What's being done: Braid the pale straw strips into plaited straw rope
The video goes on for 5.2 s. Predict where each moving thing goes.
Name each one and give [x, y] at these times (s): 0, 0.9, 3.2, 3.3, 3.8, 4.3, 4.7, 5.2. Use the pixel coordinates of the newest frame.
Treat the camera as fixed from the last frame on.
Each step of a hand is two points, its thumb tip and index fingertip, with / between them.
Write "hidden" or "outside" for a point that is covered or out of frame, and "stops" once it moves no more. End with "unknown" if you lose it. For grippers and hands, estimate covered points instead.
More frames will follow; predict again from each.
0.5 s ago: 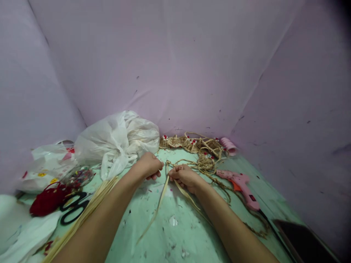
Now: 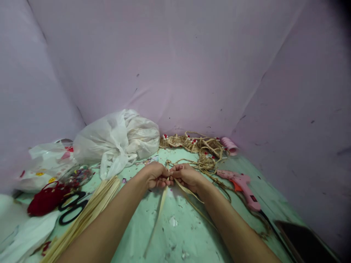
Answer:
braided straw rope with loose ends: [168, 179] [166, 184] [164, 184] [166, 182] [169, 179] [169, 180] [167, 179] [166, 179]
left hand: [169, 176]/[172, 178] [170, 178]/[165, 177] [167, 181]/[165, 181] [166, 181]/[164, 181] [168, 179]/[165, 181] [169, 178]/[166, 181] [168, 177]/[165, 180] [166, 178]/[162, 180]
right hand: [171, 176]/[170, 176] [173, 191]/[175, 195] [173, 161]/[174, 158] [177, 166]/[176, 165] [177, 173]/[174, 171] [171, 179]/[172, 176] [167, 179]/[169, 182] [168, 179]/[172, 179]

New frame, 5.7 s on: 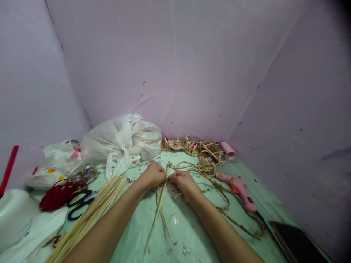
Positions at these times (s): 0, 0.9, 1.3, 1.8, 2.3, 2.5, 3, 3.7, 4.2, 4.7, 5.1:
left hand: [164, 180]/[165, 182] [172, 190]/[171, 193] [167, 177]/[170, 177] [168, 177]/[170, 178] [168, 180]/[168, 180] [166, 180]/[168, 181] [169, 176]/[170, 177] [169, 179]/[167, 182] [168, 180]/[168, 182] [181, 195]/[182, 192] [171, 177]/[167, 184]

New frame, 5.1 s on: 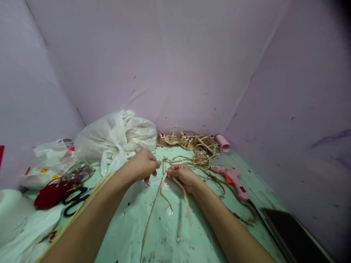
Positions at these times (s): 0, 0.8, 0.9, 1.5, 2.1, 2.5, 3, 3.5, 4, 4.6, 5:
left hand: [164, 171]/[160, 178] [167, 175]/[166, 177] [167, 175]/[166, 177] [169, 174]/[165, 175] [163, 179]/[162, 182] [167, 177]/[166, 180] [167, 177]/[167, 179] unknown
right hand: [168, 174]/[170, 175] [173, 176]/[172, 177] [172, 177]/[171, 180] [173, 169]/[172, 170] [169, 176]/[172, 178] [169, 176]/[172, 177] [169, 178]/[169, 179] [169, 182]/[169, 184] [170, 175]/[170, 176] [172, 182]/[169, 181] [169, 179]/[169, 180]

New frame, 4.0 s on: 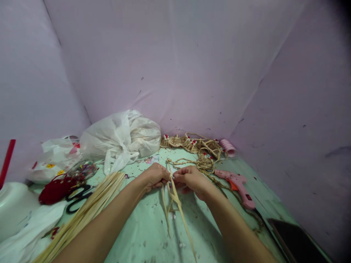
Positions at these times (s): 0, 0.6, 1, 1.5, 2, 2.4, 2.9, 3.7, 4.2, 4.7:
left hand: [171, 178]/[167, 179] [171, 181]/[169, 182] [165, 182]/[165, 186] [170, 177]/[169, 181] [166, 183]/[168, 185] [170, 183]/[169, 184] [170, 181]/[168, 181] [164, 184]/[164, 188] [111, 181]/[111, 181] [120, 171]/[120, 172]
right hand: [174, 177]/[174, 179] [175, 185]/[172, 183] [172, 181]/[172, 183] [171, 179]/[173, 179] [172, 182]/[171, 182] [172, 183]/[171, 182] [176, 188]/[174, 192] [171, 180]/[174, 183] [169, 182]/[172, 184] [169, 183]/[174, 186]

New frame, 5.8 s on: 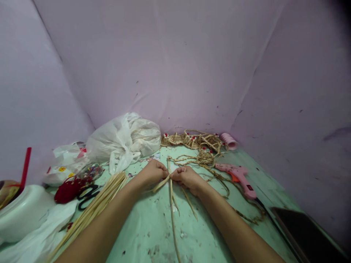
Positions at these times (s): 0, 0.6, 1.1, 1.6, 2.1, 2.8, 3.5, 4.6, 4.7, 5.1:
single pale straw strip: [157, 187] [164, 204] [168, 215] [163, 217] [164, 215] hidden hidden hidden hidden hidden
left hand: [167, 176]/[167, 180] [169, 178]/[167, 181] [174, 177]/[167, 179] [173, 178]/[170, 181] [173, 177]/[171, 181] [170, 179]/[166, 179] [169, 178]/[162, 179] unknown
right hand: [170, 177]/[174, 180] [171, 177]/[173, 180] [172, 179]/[174, 178] [173, 177]/[175, 181] [173, 178]/[175, 180] [173, 182]/[174, 186] [180, 176]/[177, 175] [169, 181]/[171, 182] stops

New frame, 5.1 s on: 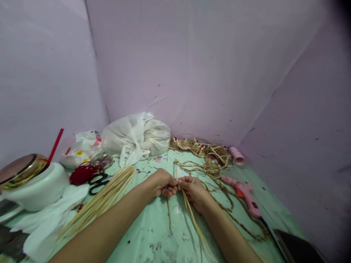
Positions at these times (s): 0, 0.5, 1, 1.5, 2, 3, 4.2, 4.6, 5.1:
left hand: [176, 186]/[179, 187] [176, 183]/[178, 185] [176, 183]/[175, 185] [179, 183]/[175, 184] [178, 183]/[176, 185] [176, 183]/[173, 184] [175, 184]/[171, 184] [174, 185]/[173, 186] [172, 186]/[170, 190]
right hand: [177, 182]/[179, 187] [185, 182]/[183, 184] [194, 209]/[197, 210] [203, 221]/[203, 226] [203, 223]/[204, 228] [177, 181]/[179, 185] [177, 189]/[176, 192] [177, 183]/[176, 184] [176, 182]/[181, 185]

